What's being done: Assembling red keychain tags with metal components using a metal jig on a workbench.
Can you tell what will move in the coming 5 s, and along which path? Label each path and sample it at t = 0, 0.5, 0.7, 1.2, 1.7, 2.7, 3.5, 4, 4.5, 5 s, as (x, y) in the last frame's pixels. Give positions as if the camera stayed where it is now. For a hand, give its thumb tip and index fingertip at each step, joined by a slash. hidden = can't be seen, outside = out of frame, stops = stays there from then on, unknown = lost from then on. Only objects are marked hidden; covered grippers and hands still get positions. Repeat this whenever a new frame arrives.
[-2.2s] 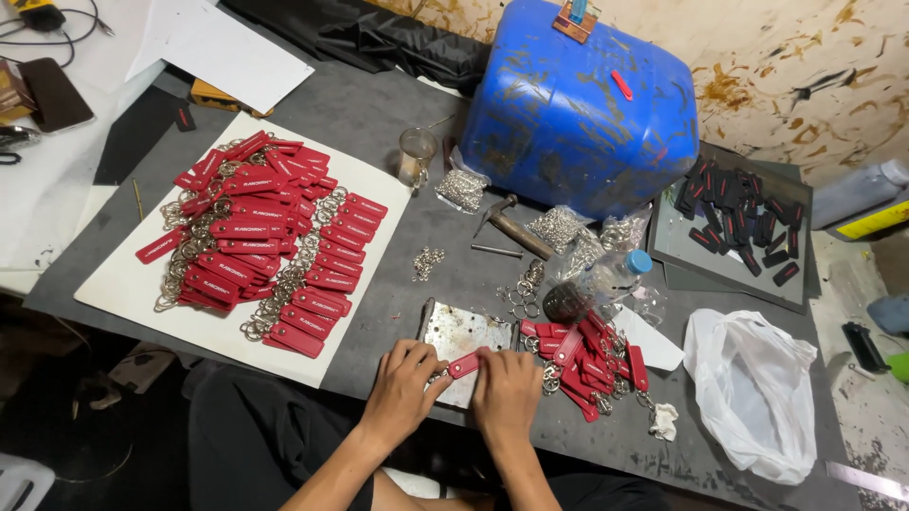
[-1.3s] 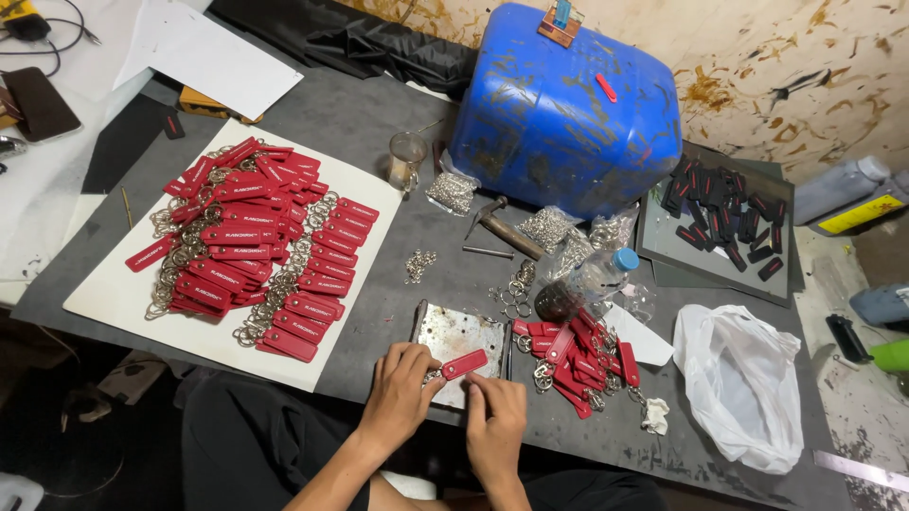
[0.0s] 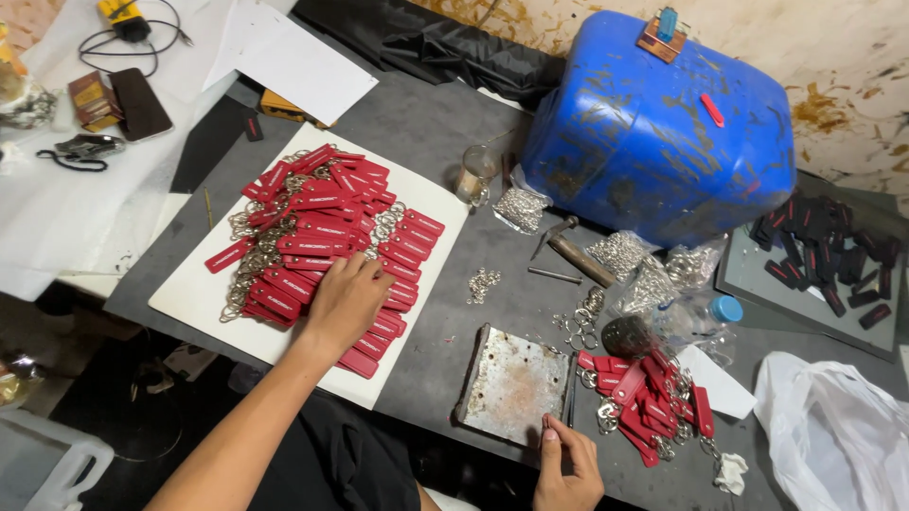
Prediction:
red keychain tag with metal ring: hidden hidden hidden (624, 406) (544, 389) (536, 390) hidden hidden hidden hidden
clear plastic bottle with blue cap: (668, 325) (668, 325) (668, 325) (668, 325) (668, 325) (668, 325) (668, 325) (674, 328) (547, 347) (561, 356)
small folded reddish cloth: (548, 423) (596, 473) (617, 485) (625, 506) (613, 500) (591, 489) (649, 427) (663, 415) (625, 415) (606, 435)
left hand: (379, 288)/(389, 283) (574, 405)/(577, 391) (613, 433)/(608, 404) (607, 425)/(601, 425) (505, 382)/(503, 386) (513, 391)/(505, 386) (610, 365)/(614, 322) (702, 365)/(707, 304) (552, 392)/(613, 350) (568, 373)/(630, 373)
right hand: (552, 429)/(548, 418) (609, 461)/(604, 447) (630, 476)/(624, 460) (637, 501)/(630, 485) (626, 493)/(621, 478) (600, 479)/(597, 465) (665, 428)/(657, 405) (682, 414)/(670, 390) (642, 418)/(628, 395) (618, 426)/(606, 407)

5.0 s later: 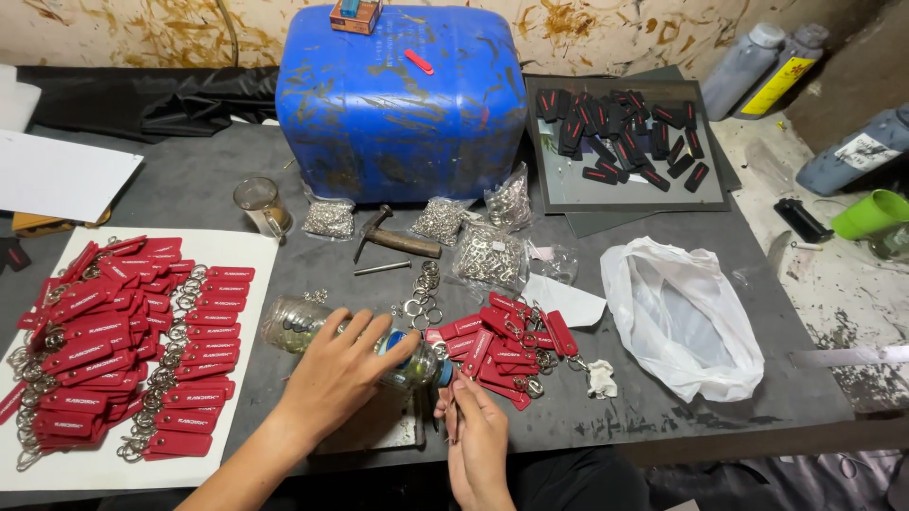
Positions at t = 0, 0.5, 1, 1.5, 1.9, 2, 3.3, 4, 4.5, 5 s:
red keychain tag with metal ring: hidden (370, 387) (363, 385) (356, 384) (349, 388) (349, 384) (344, 385) (338, 387) (341, 389) (347, 385)
clear plastic bottle with blue cap: (361, 345) (411, 307) (465, 261) (461, 274) stops
small folded reddish cloth: (453, 396) (472, 393) (471, 429) (418, 401) (385, 368) hidden hidden hidden hidden hidden
left hand: (363, 358)/(412, 334) (415, 341)/(412, 274) (485, 289)/(461, 233) (342, 391)/(338, 369) (347, 413)/(341, 401) stops
right hand: (458, 384)/(449, 369) (482, 383)/(474, 372) (478, 416)/(469, 404) (424, 402)/(417, 392) (383, 378)/(379, 367) (375, 383)/(372, 370) (368, 389)/(369, 379) (354, 386)/(352, 379) (364, 375)/(363, 369) (369, 391)/(368, 386)

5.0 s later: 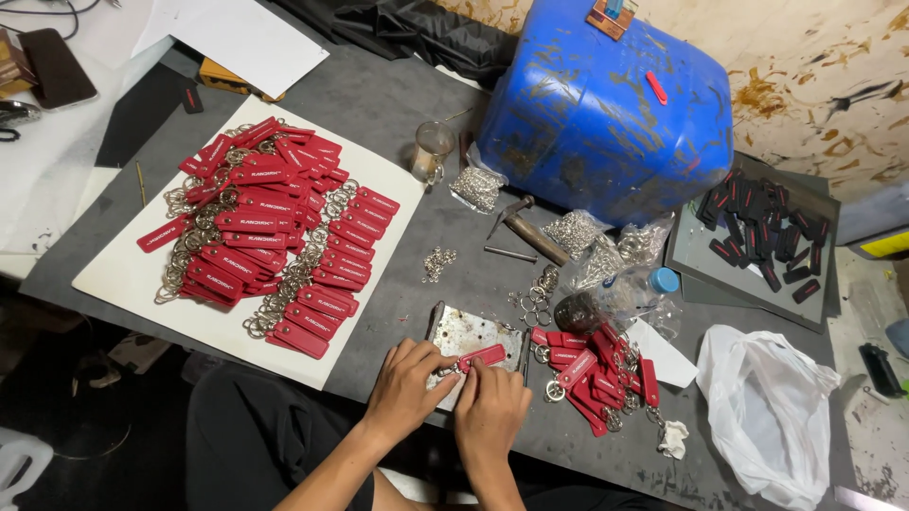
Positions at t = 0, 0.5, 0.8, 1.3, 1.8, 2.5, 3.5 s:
red keychain tag with metal ring: (480, 358) (480, 360) (480, 364) (478, 377) stops
small folded reddish cloth: hidden (461, 380) (504, 412) (509, 390) hidden hidden hidden
left hand: (457, 378)/(453, 366) (453, 376)/(454, 365) (454, 371)/(453, 364) (452, 384)/(454, 371) (445, 393)/(453, 377) stops
right hand: (480, 367)/(478, 361) (461, 388)/(459, 379) (506, 422)/(500, 409) (510, 399)/(504, 386) (485, 384)/(485, 372) (469, 381)/(463, 372) (465, 394)/(465, 382)

